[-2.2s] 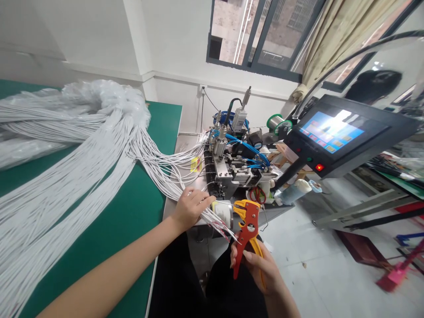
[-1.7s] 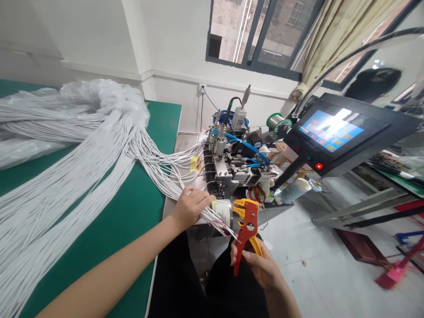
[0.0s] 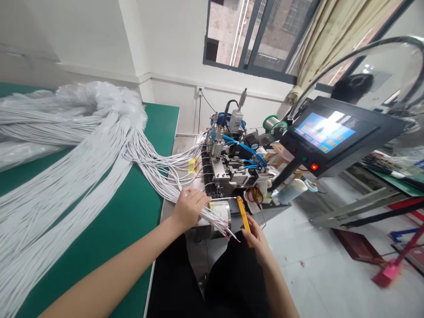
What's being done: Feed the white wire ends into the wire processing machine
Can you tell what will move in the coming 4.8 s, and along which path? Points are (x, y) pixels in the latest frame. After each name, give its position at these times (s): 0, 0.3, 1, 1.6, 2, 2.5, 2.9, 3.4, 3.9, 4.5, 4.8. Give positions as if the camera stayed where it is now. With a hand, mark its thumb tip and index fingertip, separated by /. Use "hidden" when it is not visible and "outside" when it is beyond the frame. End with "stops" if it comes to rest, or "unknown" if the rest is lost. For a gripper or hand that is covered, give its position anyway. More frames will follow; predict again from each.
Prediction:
red and yellow wire stripper: (240, 213) (238, 209) (236, 204) stops

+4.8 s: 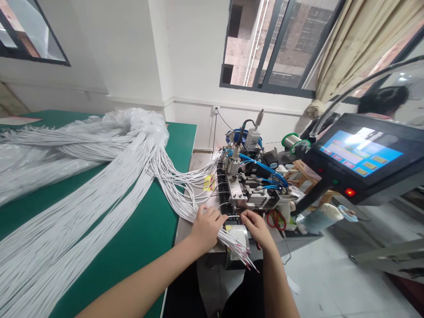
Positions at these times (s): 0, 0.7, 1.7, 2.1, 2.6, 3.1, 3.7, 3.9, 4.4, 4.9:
white wire: hidden hidden hidden (237, 236) (236, 224) (235, 217) (232, 217) (231, 217) hidden hidden
white wire: hidden hidden hidden hidden hidden hidden hidden hidden (237, 243) (237, 216)
left hand: (218, 226)/(227, 217) (218, 226)/(227, 219) (218, 222)/(226, 217) (221, 223)/(229, 222) (222, 224)/(222, 227) (219, 223)/(229, 220) (214, 225)/(225, 218) (213, 225)/(223, 218) (213, 225)/(225, 215) (218, 221)/(228, 217)
right hand: (242, 215)/(244, 223) (241, 215)/(244, 223) (249, 247)/(248, 254) (250, 234)/(250, 240) (247, 219)/(247, 225) (243, 215)/(243, 220) (242, 215)/(243, 223) (251, 221)/(249, 228) (245, 242)/(245, 247) (249, 211)/(247, 215)

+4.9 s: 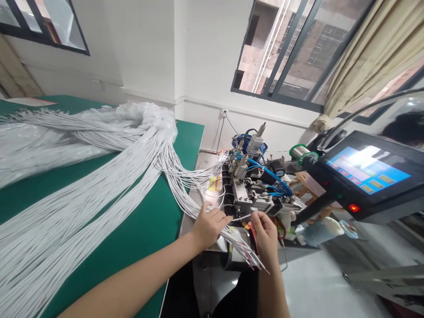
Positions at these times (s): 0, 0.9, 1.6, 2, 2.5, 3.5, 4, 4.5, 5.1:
white wire: hidden hidden hidden (240, 241) (240, 222) (240, 220) (236, 217) (234, 219) hidden
right hand: (253, 215)/(251, 219) (244, 218)/(245, 226) (250, 253)/(249, 261) (250, 242)/(250, 249) (253, 222)/(252, 228) (247, 218)/(247, 224) (244, 217)/(247, 226) (244, 218)/(245, 226) (263, 237)/(262, 246)

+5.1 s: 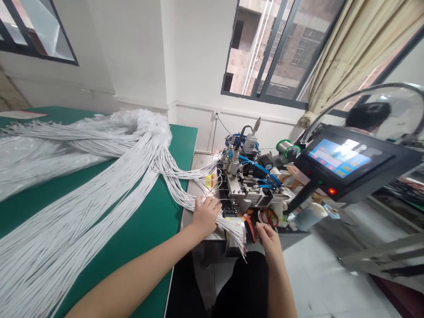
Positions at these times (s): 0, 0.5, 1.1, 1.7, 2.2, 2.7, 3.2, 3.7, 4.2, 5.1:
white wire: hidden (242, 231) (238, 215) (240, 212) (234, 211) (234, 210) (234, 211) (241, 216) (238, 216) (233, 210)
left hand: (217, 213)/(222, 206) (218, 213)/(227, 206) (225, 212)/(230, 203) (227, 214)/(231, 210) (221, 215)/(224, 210) (222, 213)/(225, 211) (221, 214)/(225, 212) (228, 225)/(232, 218) (223, 218)/(222, 220) (220, 222)/(227, 212)
right hand: (257, 223)/(257, 233) (255, 233)/(250, 235) (252, 222)/(251, 215) (253, 216)/(250, 211) (247, 220)/(243, 214) (246, 220)/(242, 214) (246, 220)/(242, 214) (255, 217)/(252, 215) (252, 215)/(246, 213) (240, 209)/(242, 217)

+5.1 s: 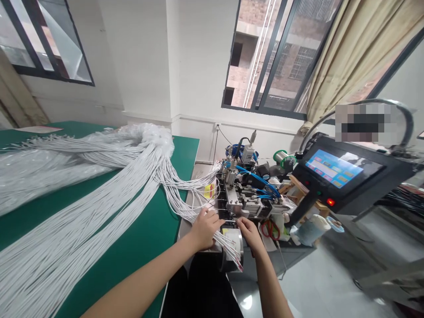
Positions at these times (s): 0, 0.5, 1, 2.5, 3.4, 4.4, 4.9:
left hand: (217, 233)/(224, 222) (214, 231)/(222, 221) (215, 221)/(224, 218) (219, 223)/(222, 225) (212, 227)/(223, 221) (215, 223)/(222, 217) (215, 222)/(222, 220)
right hand: (237, 220)/(239, 228) (237, 219)/(238, 227) (251, 230)/(250, 237) (244, 220)/(240, 220) (236, 219)/(239, 227) (236, 238)/(234, 240) (240, 216)/(240, 221)

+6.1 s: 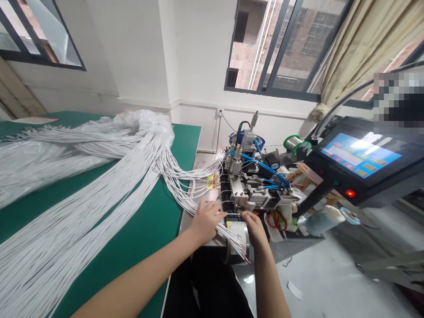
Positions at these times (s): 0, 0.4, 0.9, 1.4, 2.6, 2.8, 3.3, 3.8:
white wire: hidden hidden (232, 234) (235, 212) (234, 214) (234, 214) (232, 213) hidden
right hand: (242, 213)/(245, 221) (251, 225)/(250, 230) (241, 234)/(240, 239) (246, 208)/(245, 212) (242, 212)/(245, 220) (242, 213)/(244, 220) (253, 224)/(251, 231) (246, 243)/(245, 250)

